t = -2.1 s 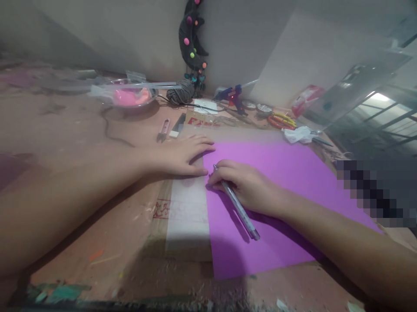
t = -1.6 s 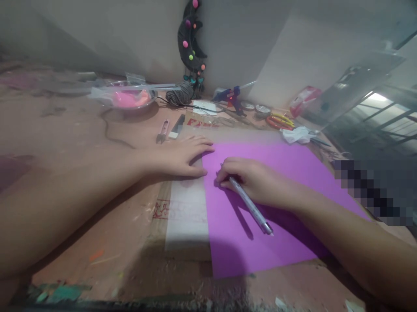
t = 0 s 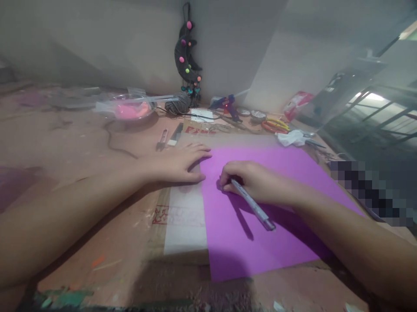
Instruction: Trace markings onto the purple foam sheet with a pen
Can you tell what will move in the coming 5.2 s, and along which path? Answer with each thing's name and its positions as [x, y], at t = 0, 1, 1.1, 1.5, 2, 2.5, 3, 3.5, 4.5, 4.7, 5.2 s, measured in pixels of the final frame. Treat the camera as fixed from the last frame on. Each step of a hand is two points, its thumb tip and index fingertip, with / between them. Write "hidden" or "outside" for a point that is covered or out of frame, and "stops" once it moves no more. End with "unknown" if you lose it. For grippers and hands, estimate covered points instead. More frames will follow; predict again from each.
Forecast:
gray-lilac pen: [250, 202] [241, 202] [245, 199] [245, 205] [255, 170] [276, 154] [277, 177] [265, 179] [246, 176] stops
small gray eraser: [220, 185] [217, 183] [219, 183] [215, 186] [229, 168] [241, 154] [251, 142] stops
left hand: [205, 177]/[211, 157] [205, 177]/[211, 156] [205, 177]/[211, 156] [206, 178]/[212, 156] [205, 177]/[211, 156] [204, 164]/[211, 158] stops
right hand: [224, 189]/[222, 191] [222, 183]/[221, 184] [223, 183]/[222, 185] [220, 188]/[219, 190] [232, 160]/[232, 159] [255, 131]/[240, 141] [232, 190]/[234, 204] [223, 177]/[226, 171] [208, 181]/[223, 183] [211, 180]/[225, 182] [214, 180]/[226, 182]

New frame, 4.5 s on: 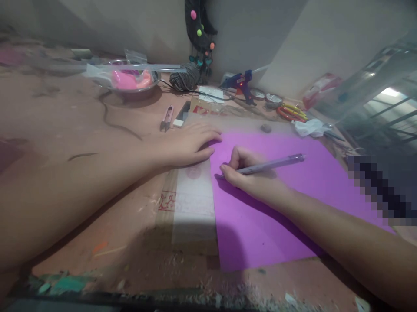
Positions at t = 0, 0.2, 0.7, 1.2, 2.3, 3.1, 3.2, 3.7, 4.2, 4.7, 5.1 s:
gray-lilac pen: [266, 166] [267, 165] [267, 164] [270, 161] [300, 143] [301, 139] [297, 170] [261, 203] [256, 207] [252, 215] [258, 212]
small gray eraser: [266, 128] [266, 128] [266, 128] [266, 128] hidden [264, 128] [243, 153] [220, 175] [216, 177] [214, 178] [217, 177]
left hand: [214, 150]/[221, 143] [214, 150]/[220, 143] [214, 150]/[220, 143] [214, 151]/[220, 143] [215, 150]/[220, 143] [214, 155]/[225, 151] [215, 158]/[226, 151] [212, 172]/[228, 150] [215, 173]/[227, 150] stops
right hand: [220, 168]/[236, 171] [223, 167]/[239, 170] [226, 168]/[241, 171] [229, 165]/[244, 169] [252, 136]/[258, 142] [264, 131]/[257, 129] [247, 151]/[242, 149] [232, 175]/[221, 182] stops

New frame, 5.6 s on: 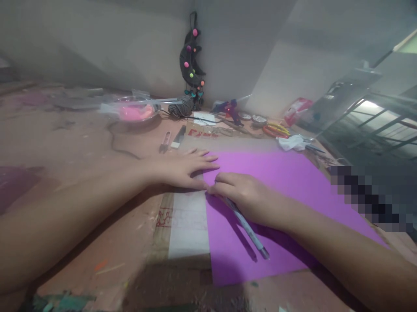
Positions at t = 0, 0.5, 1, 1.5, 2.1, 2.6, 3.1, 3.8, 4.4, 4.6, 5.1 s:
gray-lilac pen: [246, 225] [245, 231] [260, 219] [254, 215] [265, 194] [265, 157] [272, 148] [292, 142] [260, 190] stops
purple foam sheet: [279, 213] [279, 213] [281, 198] [283, 198] [284, 204] [284, 204] [278, 207] [275, 205] stops
small gray eraser: [208, 192] [205, 194] [222, 190] [217, 191] [227, 183] hidden hidden hidden [255, 147] stops
left hand: [210, 189]/[219, 167] [207, 188]/[219, 167] [209, 189]/[220, 167] [216, 181]/[215, 171] [214, 180]/[215, 169] [231, 181]/[223, 172] [222, 178]/[211, 157] [214, 154]/[208, 157] stops
right hand: [222, 190]/[211, 194] [218, 193]/[209, 200] [234, 186]/[223, 196] [229, 187]/[218, 193] [237, 179]/[230, 180] [244, 146]/[245, 145] [262, 143]/[262, 143] [259, 136]/[250, 147] [219, 193]/[235, 193] [217, 192]/[234, 193] [213, 195]/[230, 196]

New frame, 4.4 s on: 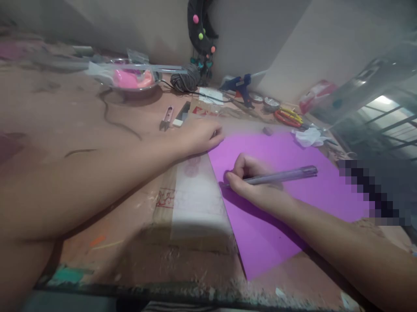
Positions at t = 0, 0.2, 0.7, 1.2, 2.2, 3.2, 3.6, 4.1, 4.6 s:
gray-lilac pen: [272, 178] [272, 177] [268, 177] [268, 176] [269, 176] [272, 173] [288, 167] [284, 142] [276, 136]
right hand: [224, 178]/[242, 179] [223, 177]/[241, 179] [218, 179]/[236, 182] [219, 178]/[238, 181] [225, 178]/[241, 181] [231, 176]/[247, 180] [234, 157]/[243, 163] [274, 130]/[269, 128] [257, 128]/[270, 127]

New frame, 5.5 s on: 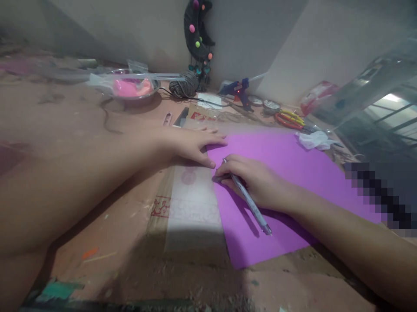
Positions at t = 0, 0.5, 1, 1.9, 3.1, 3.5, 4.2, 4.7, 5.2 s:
gray-lilac pen: [249, 201] [248, 200] [242, 203] [254, 202] [278, 159] [285, 140] [304, 140] [291, 154] [289, 155]
small gray eraser: [216, 179] [215, 179] [212, 180] [219, 178] hidden hidden hidden [188, 124] [188, 124]
left hand: [212, 167]/[226, 146] [214, 167]/[226, 145] [215, 168]/[226, 145] [215, 169]/[226, 145] [206, 122]/[205, 125] [232, 120]/[222, 135] [252, 184]/[252, 180] [259, 187]/[249, 181] [257, 186]/[248, 181]
right hand: [223, 180]/[218, 181] [223, 180]/[217, 182] [222, 179]/[213, 183] [224, 180]/[219, 182] [250, 133]/[238, 138] [253, 130]/[257, 147] [361, 73]/[335, 124] [350, 91]/[342, 132] [350, 83]/[336, 133]

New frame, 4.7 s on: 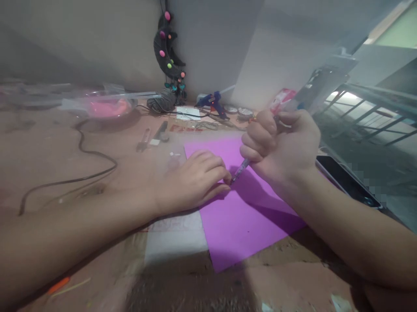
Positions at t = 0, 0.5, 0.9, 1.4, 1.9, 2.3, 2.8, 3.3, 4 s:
gray-lilac pen: [251, 154] [251, 155] [252, 155] [252, 155] [252, 155] [249, 151] [245, 141] [239, 141] [239, 144]
left hand: [232, 188]/[225, 183] [231, 186]/[224, 183] [231, 187]/[225, 183] [231, 187]/[224, 183] [231, 187]/[225, 184] [232, 185]/[221, 181] [196, 137]/[195, 152] [193, 135]/[190, 146] [192, 150]/[195, 154]
right hand: [279, 100]/[284, 131] [280, 94]/[279, 133] [279, 98]/[282, 133] [282, 96]/[283, 132] [280, 95]/[282, 134] [275, 89]/[273, 134] [244, 116]/[226, 140] [232, 123]/[216, 142] [231, 131]/[219, 149]

